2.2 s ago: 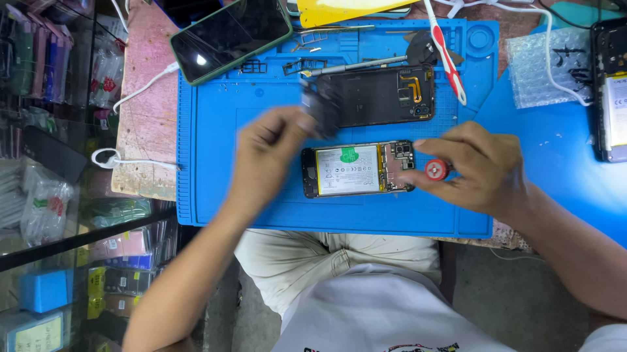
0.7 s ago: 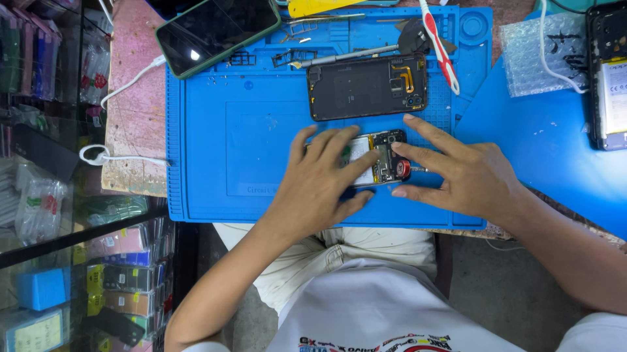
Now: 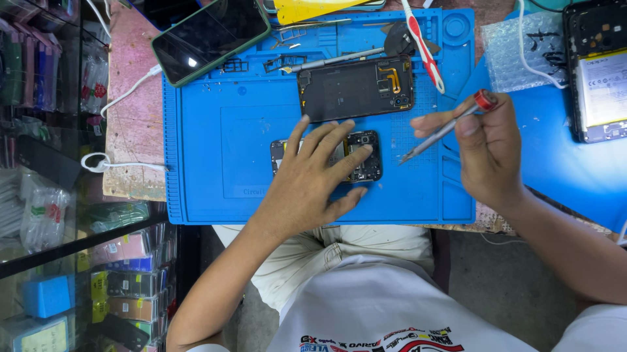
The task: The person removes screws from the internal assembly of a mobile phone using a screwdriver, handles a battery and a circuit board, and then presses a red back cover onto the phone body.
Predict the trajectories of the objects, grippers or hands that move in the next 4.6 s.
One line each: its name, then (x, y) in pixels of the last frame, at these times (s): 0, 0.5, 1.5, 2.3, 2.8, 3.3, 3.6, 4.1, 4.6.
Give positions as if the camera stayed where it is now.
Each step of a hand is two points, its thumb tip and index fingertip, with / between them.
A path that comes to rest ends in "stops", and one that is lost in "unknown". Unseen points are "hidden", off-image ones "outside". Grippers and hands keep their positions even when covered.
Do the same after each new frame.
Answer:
red-capped silver screwdriver: (446, 128) (448, 140) (427, 129) (440, 117) (413, 122) (409, 118) (400, 126) (380, 130) (380, 132)
left hand: (360, 190)/(365, 151) (391, 180)/(397, 172) (201, 99)/(197, 91) (250, 99)/(250, 105) (313, 111)/(321, 118) (317, 110)/(325, 117) (348, 153)/(353, 138) (338, 164)/(356, 139) (340, 163)/(356, 139)
right hand: (465, 121)/(461, 110) (463, 138)/(463, 126) (423, 135)/(429, 90) (441, 122)/(443, 101) (402, 131)/(449, 110) (404, 126)/(445, 104) (390, 139)/(410, 109) (368, 142)/(381, 123) (367, 145)/(380, 126)

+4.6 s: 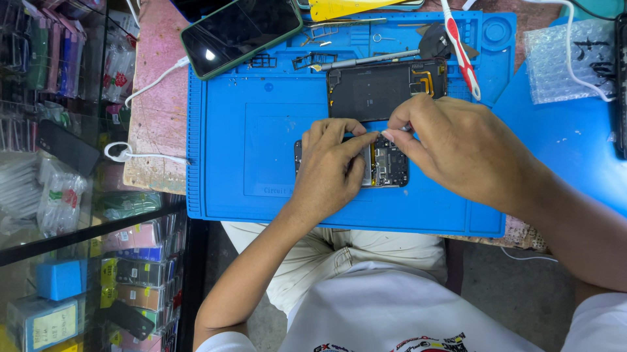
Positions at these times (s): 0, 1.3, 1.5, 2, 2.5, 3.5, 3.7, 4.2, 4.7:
red-capped silver screwdriver: (404, 129) (390, 130) (393, 126) (388, 125) (388, 126) (379, 131) (387, 130) (414, 123) (434, 122)
left hand: (357, 159)/(376, 136) (235, 90)/(233, 84) (226, 89)/(229, 79) (289, 111)/(278, 108) (261, 117)/(259, 100) (346, 203)/(342, 195) (335, 191)/(333, 191) (334, 120)/(350, 130) (356, 129)/(366, 137)
right hand: (389, 142)/(405, 123) (376, 144)/(387, 119) (377, 142)/(389, 115) (377, 139)/(388, 110) (379, 142)/(395, 118) (371, 145)/(383, 121) (373, 139)/(388, 119) (395, 123)/(440, 113) (414, 133)/(460, 115)

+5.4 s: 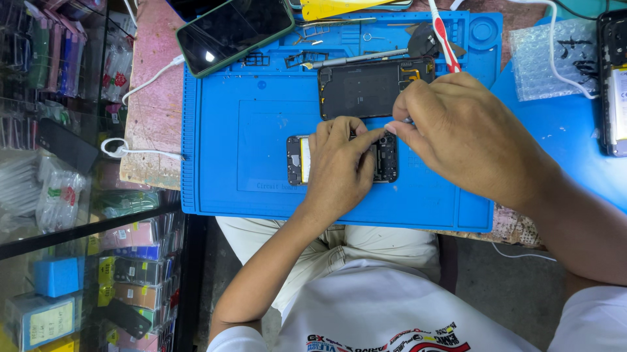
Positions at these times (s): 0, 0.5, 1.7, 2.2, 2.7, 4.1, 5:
red-capped silver screwdriver: (407, 121) (410, 121) (399, 116) (400, 112) (401, 120) (455, 143) (428, 121)
left hand: (370, 153)/(384, 132) (338, 145)/(343, 117) (230, 88)/(224, 91) (231, 89)/(224, 94) (327, 132)/(324, 129) (361, 128)/(372, 128) (374, 154)/(389, 131)
right hand: (393, 130)/(411, 116) (390, 133)/(405, 119) (385, 131)/(395, 103) (384, 126)/(399, 96) (389, 132)/(401, 106) (438, 150)/(485, 139) (408, 132)/(430, 110)

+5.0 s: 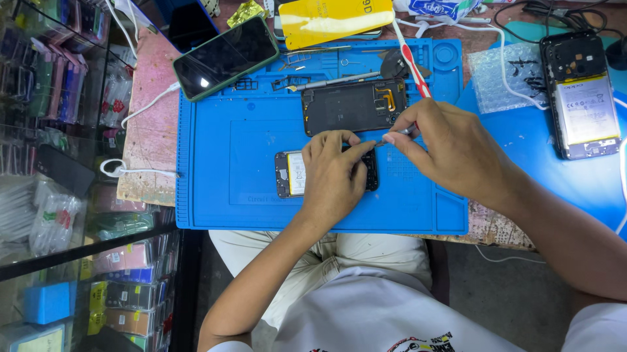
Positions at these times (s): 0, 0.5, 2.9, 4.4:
red-capped silver screwdriver: (406, 133) (392, 135) hidden (396, 146)
left hand: (360, 167)/(372, 144) (355, 164)/(366, 144) (240, 116)/(232, 108) (332, 142)/(340, 146)
right hand: (389, 143)/(407, 123) (384, 146)/(397, 130) (366, 146)/(379, 130) (384, 151)/(407, 146)

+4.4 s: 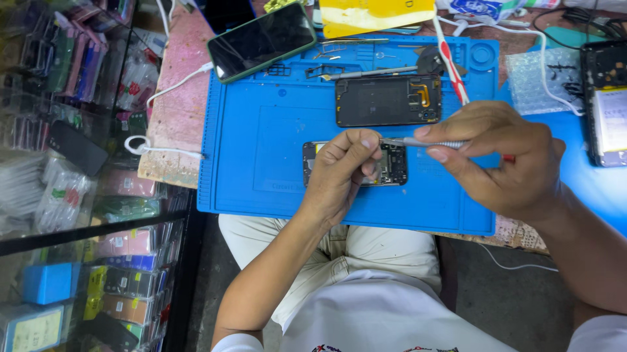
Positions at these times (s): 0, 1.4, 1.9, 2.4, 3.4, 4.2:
red-capped silver screwdriver: (446, 146) (414, 151) (411, 151) (423, 150) (428, 150) (430, 148)
phone in green case: (262, 42) (262, 42) (262, 42) (260, 44) (266, 58) (266, 58)
dark blue phone: (224, 14) hidden hidden hidden (225, 25) (210, 29)
right hand: (430, 150)/(459, 146) (409, 164)/(415, 147) (410, 163)/(416, 145) (423, 166)/(422, 144) (419, 165)/(433, 140) (428, 165)/(431, 139)

